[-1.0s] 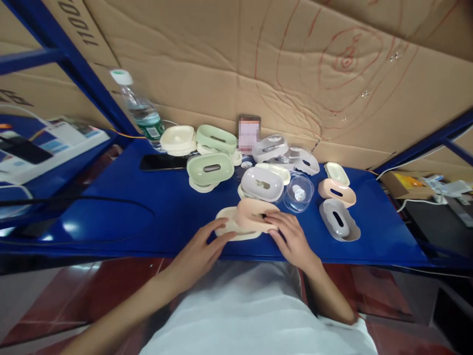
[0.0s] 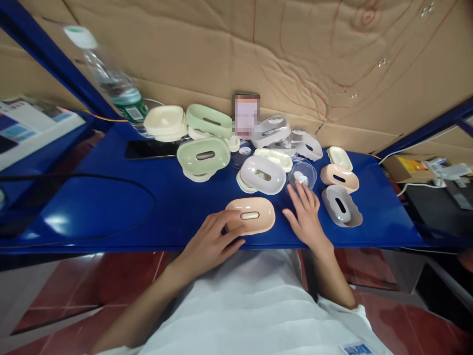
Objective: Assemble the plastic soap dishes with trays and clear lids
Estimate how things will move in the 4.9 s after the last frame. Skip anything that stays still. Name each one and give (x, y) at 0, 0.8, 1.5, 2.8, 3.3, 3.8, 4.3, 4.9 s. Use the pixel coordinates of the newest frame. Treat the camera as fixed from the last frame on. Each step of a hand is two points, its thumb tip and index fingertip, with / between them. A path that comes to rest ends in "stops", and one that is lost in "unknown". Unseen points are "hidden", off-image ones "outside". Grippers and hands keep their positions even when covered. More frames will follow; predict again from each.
peach soap dish: (250, 215) (254, 224) (254, 230) hidden (371, 174) stops
clear plastic lid: (302, 179) (309, 197) (285, 214) hidden (373, 172) stops
lavender-grey soap dish: (341, 206) (341, 206) (341, 206) (341, 206) (344, 211) (315, 214) (328, 192) (328, 192)
peach soap dish: (339, 178) (339, 178) (339, 178) (339, 178) (339, 178) (339, 178) (332, 173) (327, 170)
left hand: (239, 238)/(246, 229) (241, 242)/(244, 211) (245, 251)/(242, 211) (240, 246)/(250, 229) stops
right hand: (284, 211)/(285, 188) (305, 206)/(314, 189) (277, 230)/(275, 210) unknown

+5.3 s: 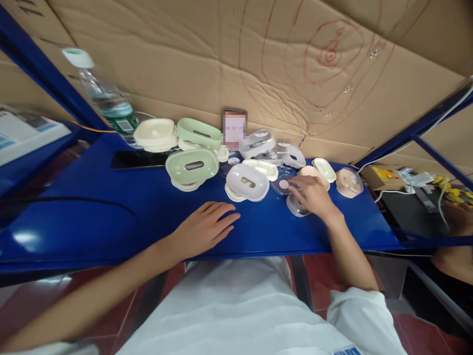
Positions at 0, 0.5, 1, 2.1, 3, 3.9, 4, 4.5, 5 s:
lavender-grey soap dish: (248, 181) (249, 199) (242, 220) (252, 223) (233, 227) (236, 226) (236, 226) (234, 226) (243, 231)
clear plastic lid: hidden hidden (256, 189) (256, 189) (254, 191) (236, 219) (236, 220) (234, 220) (243, 226)
left hand: (232, 226)/(241, 219) (245, 216)/(244, 215) (242, 234)/(242, 233) (243, 238)/(250, 228) (223, 245)/(226, 234) (228, 245)/(231, 206) (228, 244)/(231, 207) (227, 242)/(230, 205) (228, 249)/(229, 204)
right hand: (290, 187)/(287, 183) (273, 193)/(267, 182) (269, 192)/(268, 188) (265, 243)/(260, 229) (264, 219)/(256, 206) (247, 245)/(239, 229) (247, 243)/(238, 229) (245, 242)/(237, 227) (260, 249)/(249, 233)

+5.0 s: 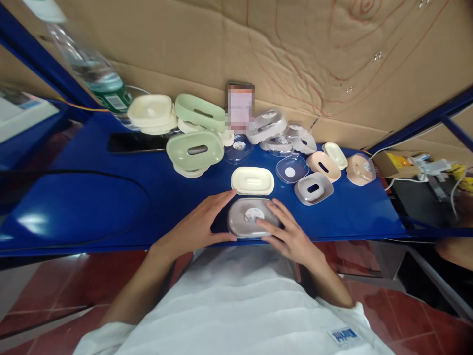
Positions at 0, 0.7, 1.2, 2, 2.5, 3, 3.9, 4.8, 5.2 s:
lavender-grey soap dish: (253, 220) (368, 209) (370, 186) stops
clear plastic lid: (253, 215) (370, 206) (372, 183) stops
lavender-grey soap dish: (313, 188) (313, 188) (313, 188) (313, 188) (313, 188) (311, 188) (250, 203) (248, 206) (248, 208)
cream drip tray: (252, 180) (252, 180) (252, 180) (254, 181) (253, 180) (250, 196) (249, 223) hidden hidden
clear plastic lid: (292, 169) (292, 169) (292, 169) (292, 169) (292, 169) (292, 169) (292, 169) (292, 169) (286, 185)
left hand: (237, 236)/(236, 191) (234, 223)/(239, 205) (234, 222)/(240, 206) (234, 216)/(240, 196) (235, 217)/(243, 195) (236, 218)/(248, 211) (237, 222)/(238, 206) (236, 225)/(246, 206) (235, 224)/(244, 204)
right hand: (268, 236)/(258, 221) (361, 216)/(377, 207) (364, 193)/(380, 185) (262, 208)/(249, 195) (312, 162)/(308, 154) (298, 202)/(297, 194) (264, 227)/(258, 212) (262, 228)/(255, 211) (283, 199)/(285, 185)

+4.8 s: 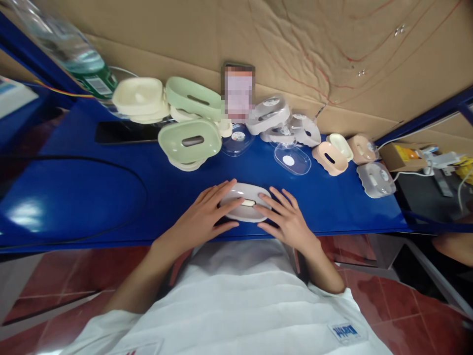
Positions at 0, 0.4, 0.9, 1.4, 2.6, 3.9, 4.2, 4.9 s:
lavender-grey soap dish: (247, 202) (247, 205) (248, 204) (248, 205) (244, 207) (255, 204) (319, 197) (363, 202)
clear plastic lid: (292, 159) (287, 179) (287, 183) (278, 182) (245, 202) (255, 199) (321, 193) (365, 199)
left hand: (236, 220)/(246, 201) (234, 220)/(243, 200) (234, 220)/(244, 200) (236, 221)/(239, 190) (234, 225)/(232, 189) (235, 221)/(238, 189) (235, 220)/(241, 198) (235, 220)/(241, 203)
right hand: (262, 223)/(255, 207) (284, 194)/(286, 180) (293, 192)/(295, 178) (277, 198)/(284, 177) (256, 226)/(243, 216) (267, 222)/(258, 207) (325, 215)/(323, 196) (315, 174)/(327, 157)

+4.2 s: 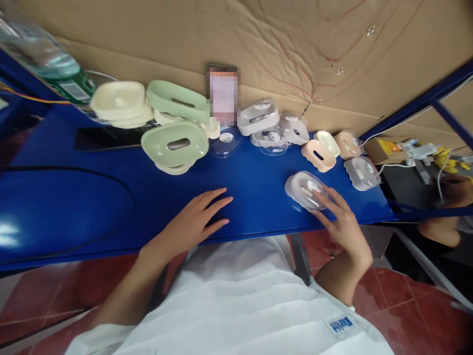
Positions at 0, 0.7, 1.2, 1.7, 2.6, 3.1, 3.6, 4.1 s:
lavender-grey soap dish: (307, 192) (345, 193) stops
clear plastic lid: (309, 188) (347, 190) stops
peach soap dish: (319, 155) (319, 153) (222, 194) (223, 189) (215, 183) (225, 189) stops
cream drip tray: (327, 142) (327, 142) (327, 142) (328, 142) (276, 171) (187, 186) (228, 206) (230, 202)
left hand: (227, 221)/(232, 199) (227, 221)/(233, 204) (225, 218)/(236, 199) (215, 210)/(230, 199) (212, 199)/(212, 192) (217, 202)/(219, 191) (221, 207)/(219, 191) (216, 204)/(216, 188)
right hand: (315, 210)/(312, 192) (305, 171)/(315, 154) (267, 184)/(260, 163) (307, 150)/(320, 138) (274, 189)/(265, 178) (247, 208)/(236, 179) (246, 205)/(232, 200) (250, 189)/(241, 174)

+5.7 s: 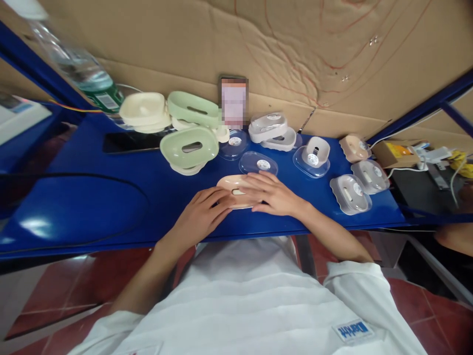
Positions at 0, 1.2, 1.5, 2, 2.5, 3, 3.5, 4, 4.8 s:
peach soap dish: (239, 191) (235, 195) (233, 194) (240, 195) (237, 193) (236, 193) (346, 142) (339, 145) (334, 148)
clear plastic lid: (259, 165) (239, 188) (236, 187) (240, 187) (238, 186) (238, 186) (347, 137) (340, 140) (337, 145)
lavender-grey soap dish: (316, 151) (316, 151) (316, 151) (316, 151) (316, 151) (316, 151) (316, 151) (316, 151) (256, 167)
clear plastic lid: (311, 161) (311, 161) (311, 161) (311, 161) (311, 161) (311, 161) (311, 161) (311, 161) (263, 206)
left hand: (228, 209)/(237, 204) (226, 207)/(231, 185) (225, 205)/(228, 184) (226, 205)/(227, 185) (226, 204)/(227, 181) (224, 203)/(226, 182) (229, 208)/(233, 190) (229, 209)/(232, 196) (236, 197)/(255, 177)
right hand: (249, 208)/(238, 190) (248, 213)/(240, 188) (246, 208)/(238, 182) (246, 210)/(240, 177) (243, 210)/(242, 179) (245, 209)/(240, 178) (340, 144)/(358, 130) (331, 148)/(348, 138) (264, 220)/(247, 193)

